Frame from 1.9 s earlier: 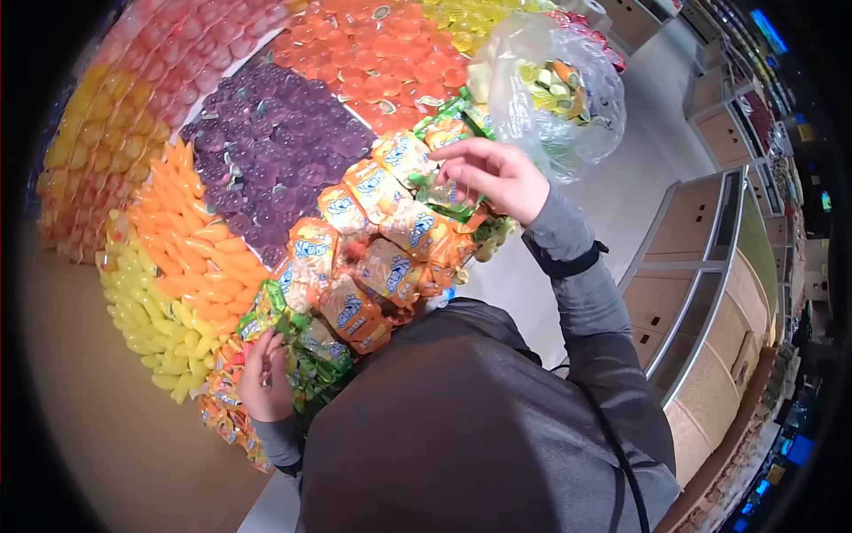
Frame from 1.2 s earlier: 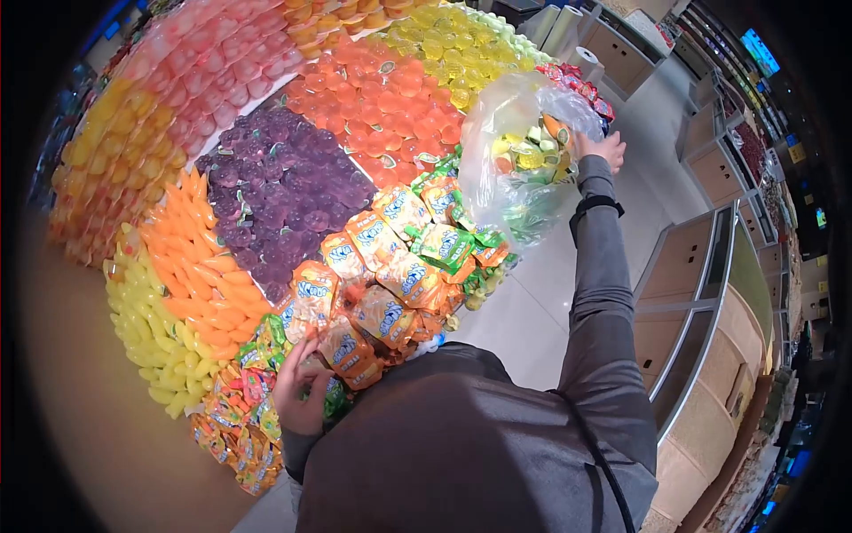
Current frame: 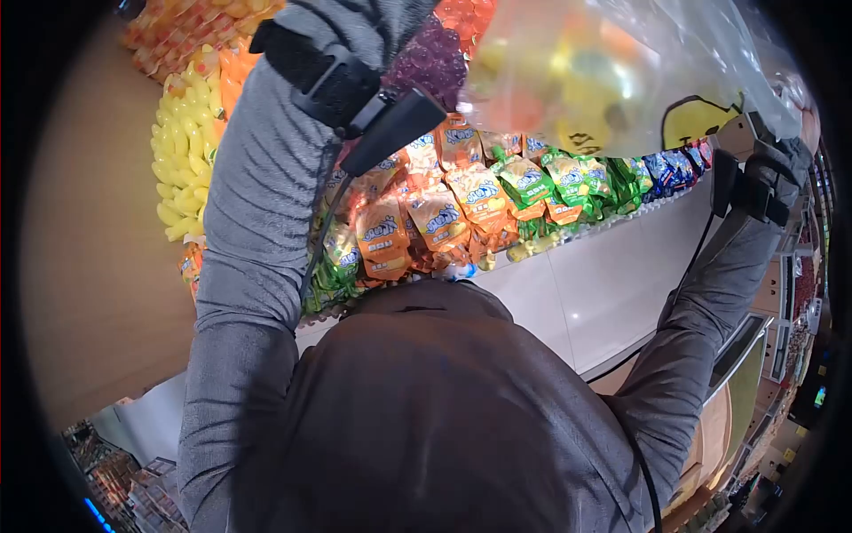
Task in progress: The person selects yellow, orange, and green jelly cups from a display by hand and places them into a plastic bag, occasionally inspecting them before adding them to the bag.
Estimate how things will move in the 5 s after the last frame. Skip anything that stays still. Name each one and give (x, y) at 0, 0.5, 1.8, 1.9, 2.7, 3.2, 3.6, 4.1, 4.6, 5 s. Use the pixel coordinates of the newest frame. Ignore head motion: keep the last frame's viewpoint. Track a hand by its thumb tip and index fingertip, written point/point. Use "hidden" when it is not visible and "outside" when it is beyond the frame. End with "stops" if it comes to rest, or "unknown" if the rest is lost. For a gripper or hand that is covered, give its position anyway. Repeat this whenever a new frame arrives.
clear plastic bag of jelly cups: (605, 138) (340, 162) (385, 168) (382, 167) (370, 188) stops
orange carrot-shaped jelly: hidden hidden hidden (443, 163) (469, 168) (469, 169) (472, 169) (467, 166) (464, 166) (457, 167)

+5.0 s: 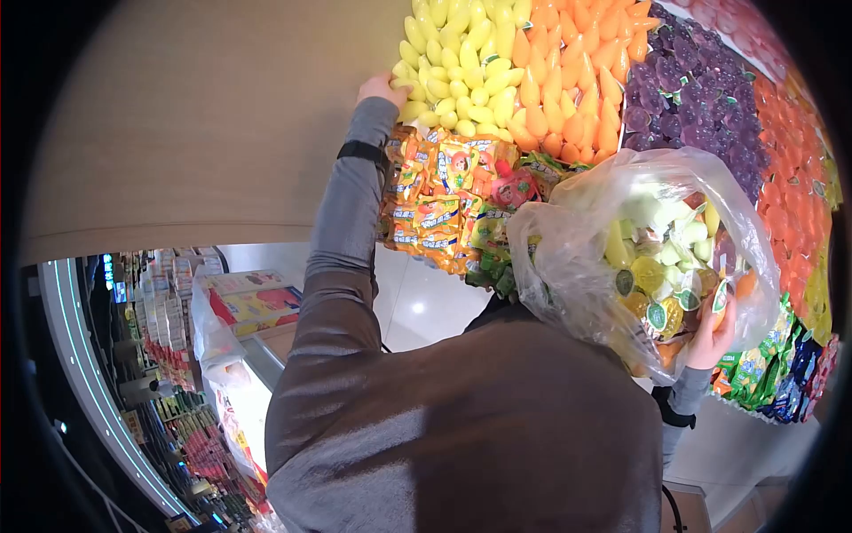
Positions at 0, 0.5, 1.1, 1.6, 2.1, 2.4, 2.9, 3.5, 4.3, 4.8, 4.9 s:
orange carrot-shaped jelly: (716, 308) (662, 331) (699, 325) (701, 324) (702, 322) (702, 321) (700, 320) (701, 319) (708, 316) stops
yellow banana-shaped jelly: hidden (650, 305) (702, 291) (701, 291) (700, 290) (701, 289) (699, 288) (703, 286) (444, 101) (424, 109) (422, 106)
left hand: (404, 85)/(388, 78) (617, 276)/(635, 244) (426, 97)/(418, 93) (432, 98)/(415, 92) (400, 87)/(388, 83) (406, 110)/(384, 103) (407, 108)/(399, 98) (415, 111)/(414, 96) (453, 122)/(442, 86) (423, 108)/(414, 94) (420, 108)/(413, 95)
right hand: (712, 302)/(715, 294) (647, 327)/(660, 287) (682, 309)/(699, 285) (683, 311)/(700, 286) (682, 310)/(701, 284) (682, 310)/(702, 282) (679, 308)/(700, 281) (686, 308)/(705, 284) (689, 297)/(695, 291) stops

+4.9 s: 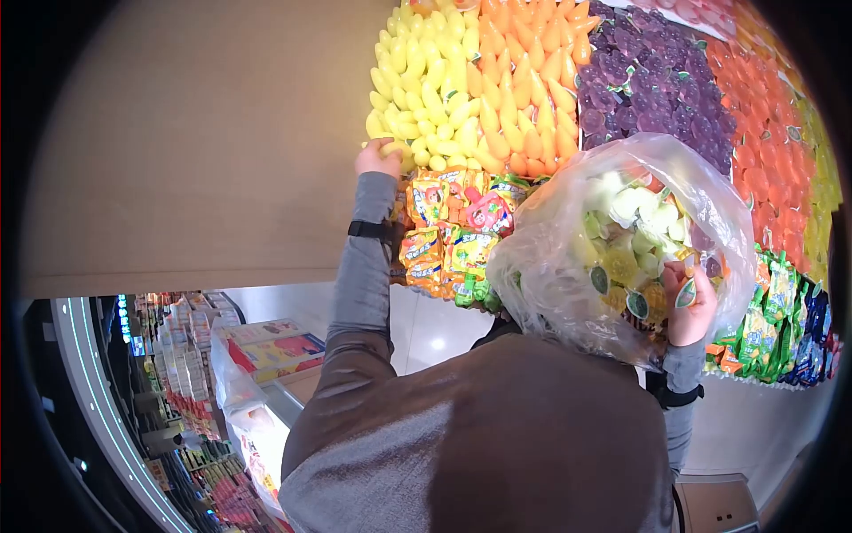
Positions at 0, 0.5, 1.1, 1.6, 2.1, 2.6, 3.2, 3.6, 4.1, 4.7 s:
left hand: (394, 151)/(386, 140) (381, 141)/(374, 131) (416, 149)/(414, 138) (393, 142)/(391, 137) (398, 140)/(387, 135) (373, 130)/(360, 131) (422, 137)/(409, 124) (418, 130)/(401, 126) (422, 130)/(404, 134) (395, 131)/(380, 125)

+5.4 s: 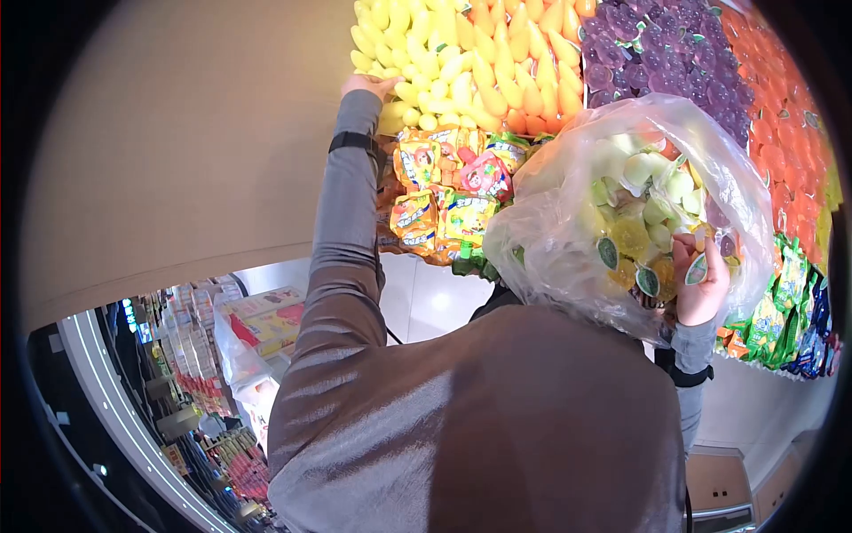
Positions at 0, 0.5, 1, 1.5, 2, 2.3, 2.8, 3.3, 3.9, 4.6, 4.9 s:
yellow banana-shaped jelly: hidden hidden hidden hidden (329, 52) (364, 66) hidden hidden hidden hidden hidden
yellow banana-shaped jelly: hidden hidden hidden hidden hidden hidden hidden hidden hidden (461, 72) (395, 55)
left hand: (393, 79)/(380, 87) (408, 121)/(396, 114) (434, 117)/(428, 114) (441, 98)/(439, 90) (324, 61)/(312, 51) (359, 72)/(351, 63) (380, 70)/(377, 63) (422, 59)/(417, 45) (453, 64)/(450, 56) (464, 95)/(455, 78) (410, 64)/(387, 49)

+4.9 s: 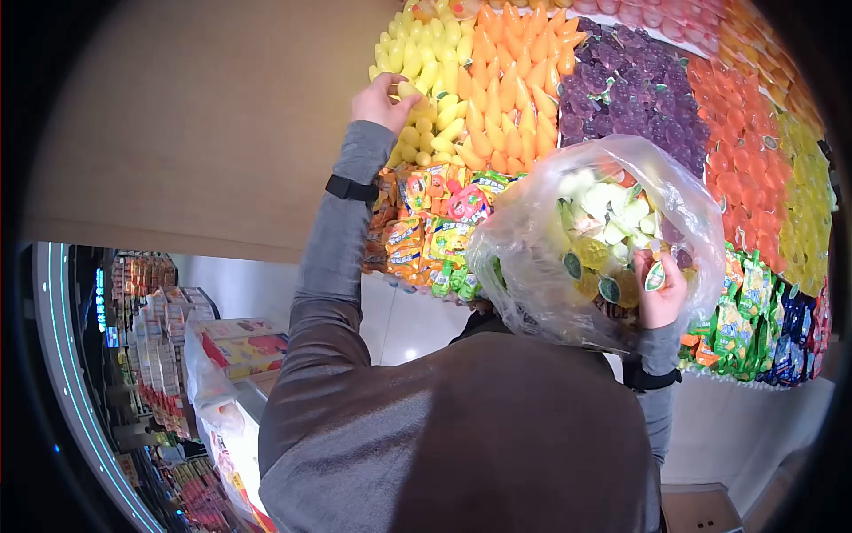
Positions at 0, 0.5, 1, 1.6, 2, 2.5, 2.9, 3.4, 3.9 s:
orange carrot-shaped jelly: (654, 274) (656, 276) (656, 277) (655, 279) (661, 273) (672, 308) (675, 327) (685, 326) (642, 315)
left hand: (419, 103)/(403, 87) (441, 130)/(435, 117) (431, 127)/(430, 120) (444, 140)/(445, 138) (451, 150)/(450, 150) (446, 61)/(445, 61) (459, 71)/(456, 73) (410, 65)/(409, 56) (403, 55)/(405, 55)
right hand: (639, 260)/(642, 256) (640, 261)/(643, 255) (640, 260)/(644, 256) (639, 263)/(643, 259) (658, 279)/(666, 256) (667, 322)/(676, 289) (672, 337)/(684, 309) (679, 334)/(694, 307) (633, 326)/(653, 295)

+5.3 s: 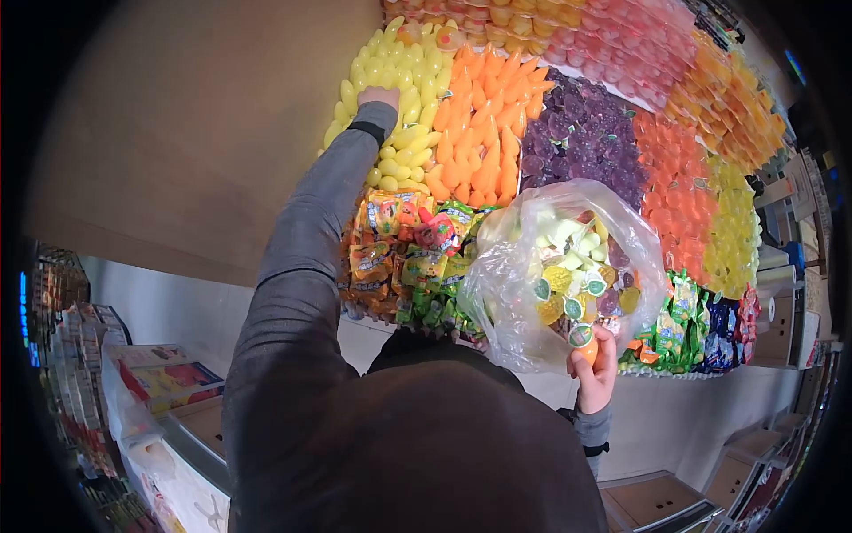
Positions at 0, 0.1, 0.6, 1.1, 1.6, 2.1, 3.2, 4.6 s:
orange carrot-shaped jelly: (584, 346) (599, 354) (612, 355) (576, 354) (539, 359) (563, 360) (568, 363) (637, 330)
left hand: (390, 97)/(389, 97) (390, 97)/(387, 97) (386, 82)/(382, 76) (384, 69)/(386, 60) (382, 71)/(380, 60) (385, 98)/(389, 91) (374, 76)/(372, 66) (418, 152)/(413, 132)
right hand: (577, 355)/(592, 329) (592, 361)/(605, 335) (605, 362)/(618, 340) (568, 364)/(582, 340) (531, 365)/(549, 343) (557, 368)/(572, 344) (556, 369)/(575, 344) (647, 338)/(637, 309)

